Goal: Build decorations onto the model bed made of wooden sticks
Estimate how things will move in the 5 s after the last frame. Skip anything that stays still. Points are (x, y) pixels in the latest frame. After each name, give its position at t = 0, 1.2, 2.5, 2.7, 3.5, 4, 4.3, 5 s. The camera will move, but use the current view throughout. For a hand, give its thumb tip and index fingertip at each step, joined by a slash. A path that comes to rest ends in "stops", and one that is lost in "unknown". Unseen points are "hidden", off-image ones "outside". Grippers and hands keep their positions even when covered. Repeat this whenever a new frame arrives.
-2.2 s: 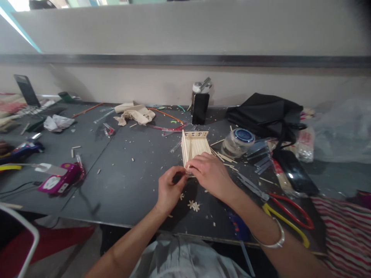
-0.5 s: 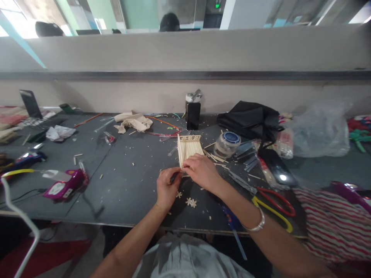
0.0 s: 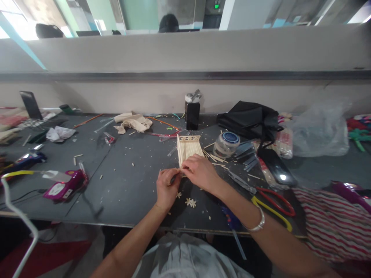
blue hot glue gun: (231, 217) (231, 217) (231, 217) (231, 217) (231, 217) (231, 217) (231, 217) (257, 196)
left hand: (181, 174)/(182, 172) (182, 171)/(182, 172) (180, 174)/(181, 168) (180, 174)/(180, 168) (180, 174)/(178, 169) (176, 201)/(176, 211) (155, 184)/(153, 201) (176, 155)/(183, 145)
right hand: (182, 170)/(183, 171) (211, 170)/(208, 167) (189, 169)/(184, 165) (183, 169)/(179, 166) (182, 168)/(180, 169) (199, 211)/(191, 202) (245, 213)/(232, 196) (246, 199)/(237, 193)

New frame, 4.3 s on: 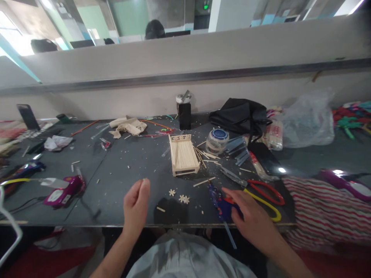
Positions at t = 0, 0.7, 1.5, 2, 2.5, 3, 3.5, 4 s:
blue hot glue gun: (225, 205) (237, 184) (193, 160) (193, 162) (193, 162) (194, 163) (195, 164) (212, 193)
left hand: (146, 184)/(145, 200) (168, 155)/(174, 145) (174, 171)/(178, 164) stops
right hand: (235, 206)/(221, 191) (232, 192)/(224, 187) (200, 174)/(198, 165) (199, 173)/(197, 165) (198, 172)/(196, 166) (198, 172)/(196, 167) (198, 172)/(196, 167) (214, 200)/(211, 176)

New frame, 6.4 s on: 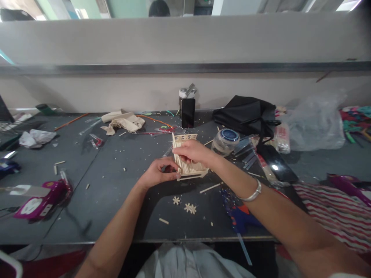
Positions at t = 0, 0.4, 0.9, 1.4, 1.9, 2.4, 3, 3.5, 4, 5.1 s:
blue hot glue gun: (238, 214) (238, 214) (238, 214) (238, 214) (219, 177) (213, 172) (211, 171) (210, 170) (210, 170) (217, 135)
left hand: (181, 177)/(178, 172) (181, 176)/(179, 172) (180, 176)/(179, 173) (181, 175)/(180, 172) (181, 175)/(181, 170) (182, 174)/(182, 170) (181, 173)/(182, 169) (182, 173)/(181, 170) (181, 173)/(181, 170) (170, 162)/(173, 158)
right hand: (174, 151)/(182, 159) (174, 154)/(182, 161) (226, 168)/(218, 164) (247, 220)/(232, 193) (221, 187)/(212, 169) (214, 181)/(209, 168) (213, 179)/(208, 170) (213, 180)/(208, 176) (212, 180)/(207, 174) (217, 140)/(215, 152)

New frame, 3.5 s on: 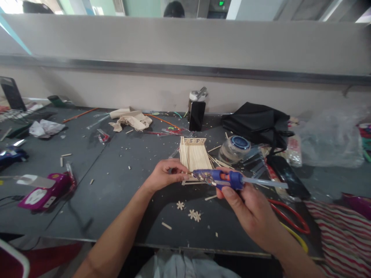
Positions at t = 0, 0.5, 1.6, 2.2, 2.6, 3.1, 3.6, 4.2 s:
blue hot glue gun: (223, 178) (222, 178) (237, 143) (207, 125) (202, 127) stops
left hand: (190, 178)/(189, 174) (189, 178)/(188, 174) (178, 164)/(181, 161) (180, 139)/(176, 127) stops
right hand: (225, 189)/(219, 184) (224, 189)/(218, 182) (235, 148)/(230, 160) (206, 127)/(208, 140) (202, 130)/(203, 138) stops

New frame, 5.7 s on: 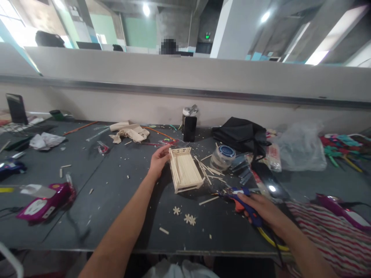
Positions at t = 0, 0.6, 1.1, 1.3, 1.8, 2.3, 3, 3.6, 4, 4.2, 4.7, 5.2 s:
wooden stick model bed: (185, 170) (177, 183) (177, 183) (177, 183) (175, 183) (176, 183) (175, 183) (175, 183) (175, 183) (176, 183) (179, 182) (179, 182)
blue hot glue gun: (243, 203) (242, 207) (240, 211) stops
long thin wooden stick: (177, 169) (173, 181) (173, 174) (172, 175) (171, 176) (173, 169) (172, 173) (171, 175) (171, 175) (171, 177) (172, 180) (173, 180)
left hand: (173, 156)/(171, 146) (161, 173)/(158, 166) (159, 173)/(150, 159) (157, 173)/(149, 159) (155, 171)/(147, 159) stops
right hand: (236, 191)/(239, 204) (176, 182)/(181, 184) (177, 181)/(179, 185) (177, 180)/(179, 185) (178, 181)/(179, 186) (175, 181)/(178, 181) (178, 179)/(178, 179) (178, 181)/(177, 181) (177, 181)/(176, 181) (180, 178)/(181, 177) (192, 204)/(189, 199) (190, 203)/(189, 196)

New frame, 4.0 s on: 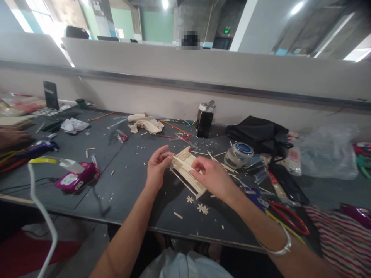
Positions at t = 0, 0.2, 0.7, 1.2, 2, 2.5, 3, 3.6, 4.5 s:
right hand: (193, 170)/(193, 170) (198, 167)/(197, 166) (208, 192)/(205, 188) (206, 191)/(204, 185) (206, 189)/(205, 185) (206, 188)/(206, 187) (207, 188)/(206, 188) (206, 189)/(206, 191) (205, 188)/(205, 188)

